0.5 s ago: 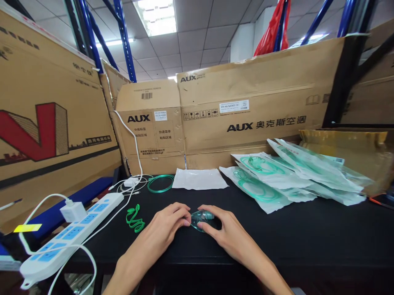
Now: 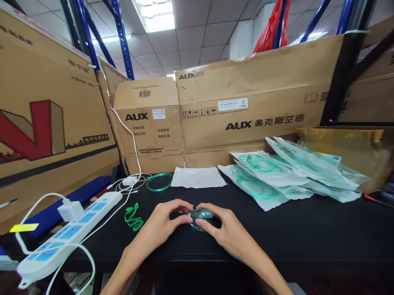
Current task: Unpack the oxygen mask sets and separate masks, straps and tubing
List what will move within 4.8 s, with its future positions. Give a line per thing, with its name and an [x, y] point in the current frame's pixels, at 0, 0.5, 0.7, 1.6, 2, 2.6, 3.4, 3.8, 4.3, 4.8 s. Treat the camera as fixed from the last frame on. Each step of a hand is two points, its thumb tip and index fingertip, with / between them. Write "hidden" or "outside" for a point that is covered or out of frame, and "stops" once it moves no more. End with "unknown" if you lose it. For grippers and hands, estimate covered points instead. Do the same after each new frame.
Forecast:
clear green oxygen mask: [200, 218] [200, 219] [200, 218] [203, 217] [203, 216] [205, 219] [204, 221] stops
left hand: [193, 217]/[195, 211] [193, 218]/[194, 210] [193, 216]/[195, 209] [192, 214]/[186, 208] [193, 211]/[195, 220] [194, 210]/[195, 226] [193, 210]/[196, 225] [196, 214]/[198, 221] [195, 214]/[198, 221] [194, 213]/[198, 226]

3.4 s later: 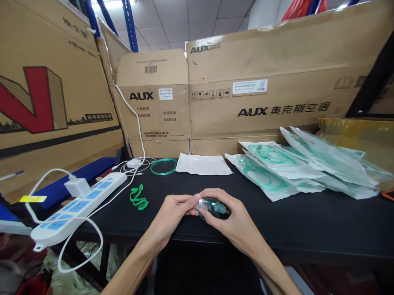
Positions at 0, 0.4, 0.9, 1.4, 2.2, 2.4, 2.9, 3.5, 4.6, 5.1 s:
small metal nose clip: [200, 202] [201, 204] [201, 204] [202, 205] [202, 205] [203, 206] [204, 207] [202, 200] [207, 204] [209, 205]
left hand: [200, 195]/[202, 210] [203, 199]/[204, 206] [202, 199]/[204, 206] [202, 199]/[205, 211] [202, 199]/[206, 206] [203, 200]/[206, 206] [204, 200]/[204, 207] [205, 198]/[206, 199] [206, 204]/[207, 201] [206, 205]/[206, 204]
right hand: [203, 209]/[199, 200] [203, 207]/[202, 203] [203, 208]/[200, 198] [204, 212]/[203, 201] [203, 212]/[203, 201] [205, 213]/[203, 203] [203, 212]/[199, 200] [206, 209]/[201, 190] [213, 201]/[212, 204] [212, 204]/[212, 206]

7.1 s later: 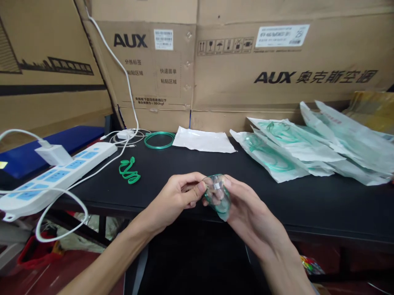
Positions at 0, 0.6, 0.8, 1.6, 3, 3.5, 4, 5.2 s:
clear green oxygen mask: [217, 195] [217, 190] [219, 189] [216, 186] [213, 189] [214, 190] [210, 190] [214, 195]
small metal nose clip: [217, 185] [215, 180] [215, 180] [209, 183] [214, 181] [215, 183] [214, 188] [217, 189]
left hand: [211, 183]/[212, 194] [206, 176]/[212, 191] [217, 188]/[216, 191] [210, 173]/[210, 187] [200, 184]/[200, 188] [202, 187]/[209, 185] [204, 190]/[207, 191] [207, 188]/[211, 188]
right hand: [221, 179]/[218, 189] [222, 174]/[216, 184] [221, 173]/[212, 179] [214, 192]/[211, 172] [222, 196]/[214, 179] [224, 195]/[219, 179] [220, 193]/[214, 187] [221, 195]/[217, 192]

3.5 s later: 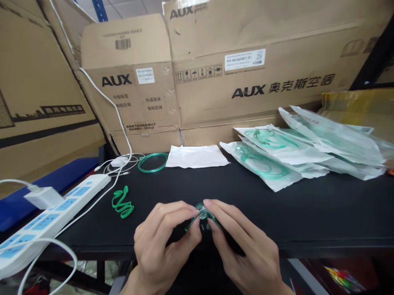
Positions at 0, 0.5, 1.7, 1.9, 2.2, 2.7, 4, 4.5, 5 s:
clear green oxygen mask: [203, 218] [200, 218] [205, 223] [203, 222] [200, 220] [201, 220] [215, 198] [223, 197] [223, 201]
green elastic strap: [122, 202] [122, 202] [122, 202] [122, 202] [122, 202] [122, 202] [144, 203] [181, 205] [170, 206]
small metal nose clip: [204, 210] [204, 214] [207, 215] [206, 219] [204, 216] [203, 211] hidden hidden hidden
left hand: [192, 216]/[196, 214] [195, 218]/[196, 220] [197, 215]/[200, 216] [197, 219]/[200, 220] [195, 217]/[200, 218] [196, 216]/[199, 219] [151, 205]/[152, 207] [183, 196]/[188, 196] [159, 215]/[165, 199]
right hand: [215, 220]/[205, 206] [212, 219]/[202, 215] [214, 221]/[207, 219] [214, 222]/[207, 219] [213, 222]/[205, 219] [215, 219]/[206, 213] [219, 199]/[214, 186] [226, 192]/[218, 182] [218, 194]/[226, 192]

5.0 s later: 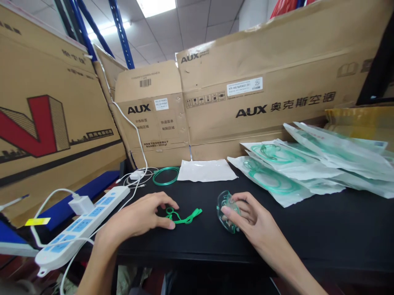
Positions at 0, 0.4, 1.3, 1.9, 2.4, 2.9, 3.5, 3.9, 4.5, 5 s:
clear green oxygen mask: [229, 212] [222, 219] [199, 221] [201, 222] [212, 217] [210, 216] [211, 215] [222, 200] [218, 204] [218, 208]
green elastic strap: [182, 217] [177, 205] [185, 214] [186, 216] [185, 214] [185, 210] [190, 210] [196, 209] stops
left hand: [173, 224]/[178, 210] [180, 205]/[179, 209] [185, 204]/[185, 206] [186, 207]/[187, 207] [186, 208]/[189, 202] [193, 207]/[200, 200] [204, 203]/[206, 207] [204, 194]/[207, 196] [206, 196]/[210, 201] [209, 204]/[213, 199]
right hand: [223, 205]/[232, 204] [218, 210]/[217, 217] [197, 211]/[193, 209] [199, 212]/[190, 204] [215, 203]/[201, 199] [214, 204]/[201, 197] [214, 205]/[204, 194] [224, 196]/[216, 192] [219, 202]/[214, 194] [212, 219]/[215, 202]

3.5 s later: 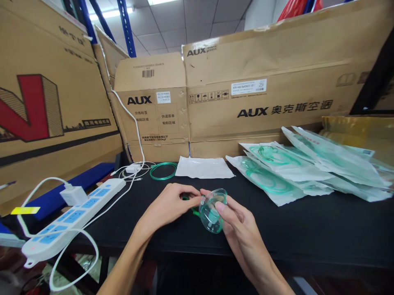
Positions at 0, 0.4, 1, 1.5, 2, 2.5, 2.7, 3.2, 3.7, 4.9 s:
clear green oxygen mask: [213, 211] [224, 197] [219, 200] [219, 204] [221, 213] [221, 218] [221, 219] [214, 207] [213, 203] [212, 206]
green elastic strap: [191, 205] [198, 205] [197, 203] [199, 204] [200, 202] [202, 203] [203, 205] [203, 202] [203, 204] [215, 201]
left hand: [205, 199]/[206, 203] [205, 190]/[208, 192] [207, 192]/[210, 197] [210, 200]/[214, 196] [211, 202]/[214, 201] [212, 209]/[217, 204] [216, 211]/[220, 204] [211, 209]/[216, 202] [210, 207]/[212, 208] [210, 196]/[214, 193]
right hand: [217, 201]/[206, 190] [227, 193]/[218, 188] [221, 198]/[215, 190] [213, 215]/[216, 198] [228, 199]/[215, 197] [218, 205]/[218, 209] [221, 203]/[219, 206] [225, 203]/[223, 207] [215, 209]/[215, 207] [207, 218]/[210, 188]

